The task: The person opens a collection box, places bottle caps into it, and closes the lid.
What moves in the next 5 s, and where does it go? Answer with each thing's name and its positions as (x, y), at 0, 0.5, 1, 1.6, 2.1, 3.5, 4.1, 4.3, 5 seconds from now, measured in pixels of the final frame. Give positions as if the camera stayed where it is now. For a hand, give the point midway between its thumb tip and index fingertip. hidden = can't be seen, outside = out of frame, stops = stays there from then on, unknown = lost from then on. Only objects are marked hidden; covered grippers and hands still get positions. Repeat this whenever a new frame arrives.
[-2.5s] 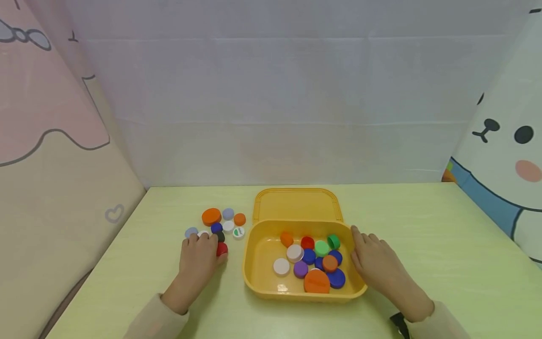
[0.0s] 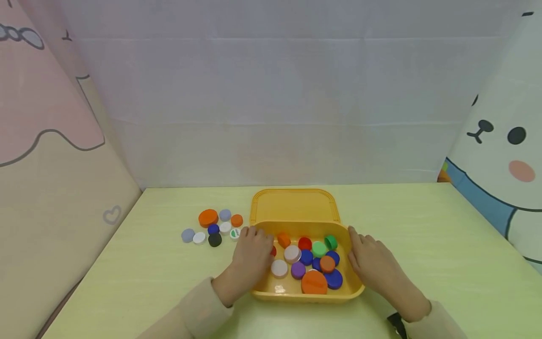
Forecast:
black bottle cap: (215, 240) (215, 240) (215, 239) (216, 238) (216, 238) (236, 229) (268, 252) (268, 255) (265, 267)
left hand: (268, 251) (257, 240) (224, 236) (214, 239) (214, 241) (232, 236) (264, 256) (265, 258) (260, 262)

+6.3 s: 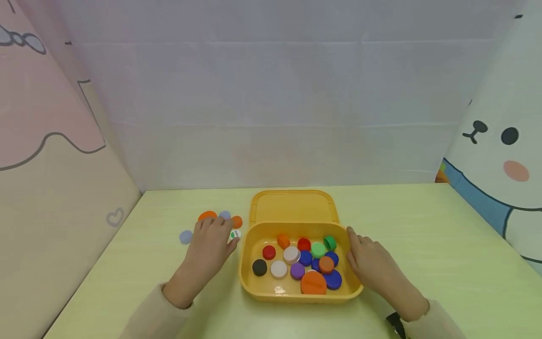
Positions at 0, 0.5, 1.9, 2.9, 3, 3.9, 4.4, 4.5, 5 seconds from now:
white bottle cap with green logo: (235, 234) (235, 234) (235, 234) (265, 232) (269, 236) (276, 250) stops
left hand: (233, 238) (231, 237) (233, 236) (262, 235) (267, 240) (274, 250) (274, 250) (274, 250) (266, 239)

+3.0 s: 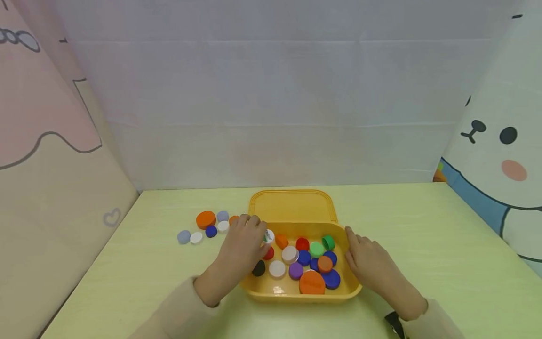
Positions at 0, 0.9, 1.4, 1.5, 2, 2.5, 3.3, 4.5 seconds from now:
white bottle cap with green logo: (268, 236) (275, 250) stops
left hand: (265, 240) (273, 250) (272, 250) (272, 250) (264, 239) (222, 224) (196, 233) (200, 233)

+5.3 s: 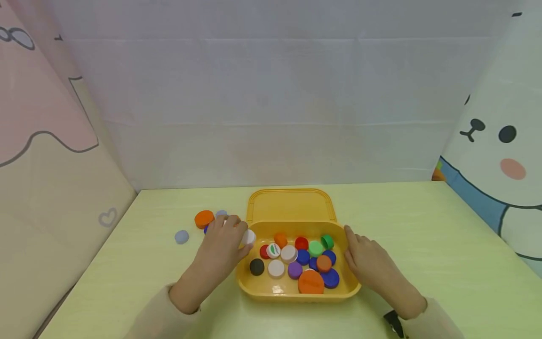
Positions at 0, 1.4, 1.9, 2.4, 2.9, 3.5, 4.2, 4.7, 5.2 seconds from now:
plain white bottle cap: (248, 237) (268, 276) stops
pale lavender-blue bottle cap: (181, 236) (181, 236) (181, 236) (181, 236) (182, 236) (182, 235) (183, 235) (184, 232) (211, 227)
left hand: (247, 241) (268, 275) (267, 268) (245, 242) (203, 230) (178, 234) (180, 239) (181, 236) (208, 231)

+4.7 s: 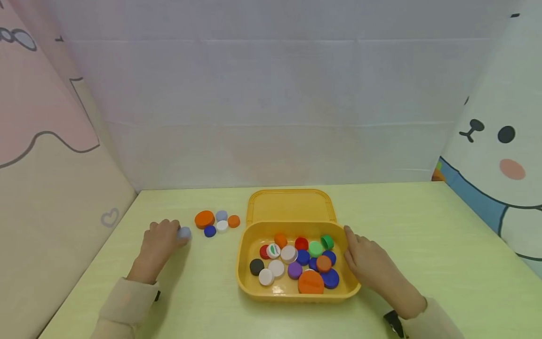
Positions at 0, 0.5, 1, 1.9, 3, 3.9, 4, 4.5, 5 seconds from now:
pale lavender-blue bottle cap: (184, 233) (211, 227) (254, 243) (266, 258) stops
left hand: (180, 236) (208, 231) (251, 248) (264, 258) (248, 237) (207, 233) stops

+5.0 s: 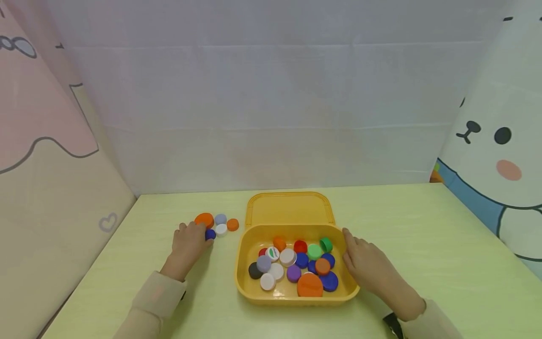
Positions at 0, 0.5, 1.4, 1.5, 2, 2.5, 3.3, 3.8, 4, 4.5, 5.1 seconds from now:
dark blue bottle cap: (210, 234) (209, 235) (236, 229) (242, 232) (271, 253) (280, 272) (281, 279) (282, 290) stops
left hand: (207, 240) (206, 240) (232, 235) (239, 236) (266, 257) (279, 272) (278, 274) (265, 257) (253, 243) (226, 231) (216, 233)

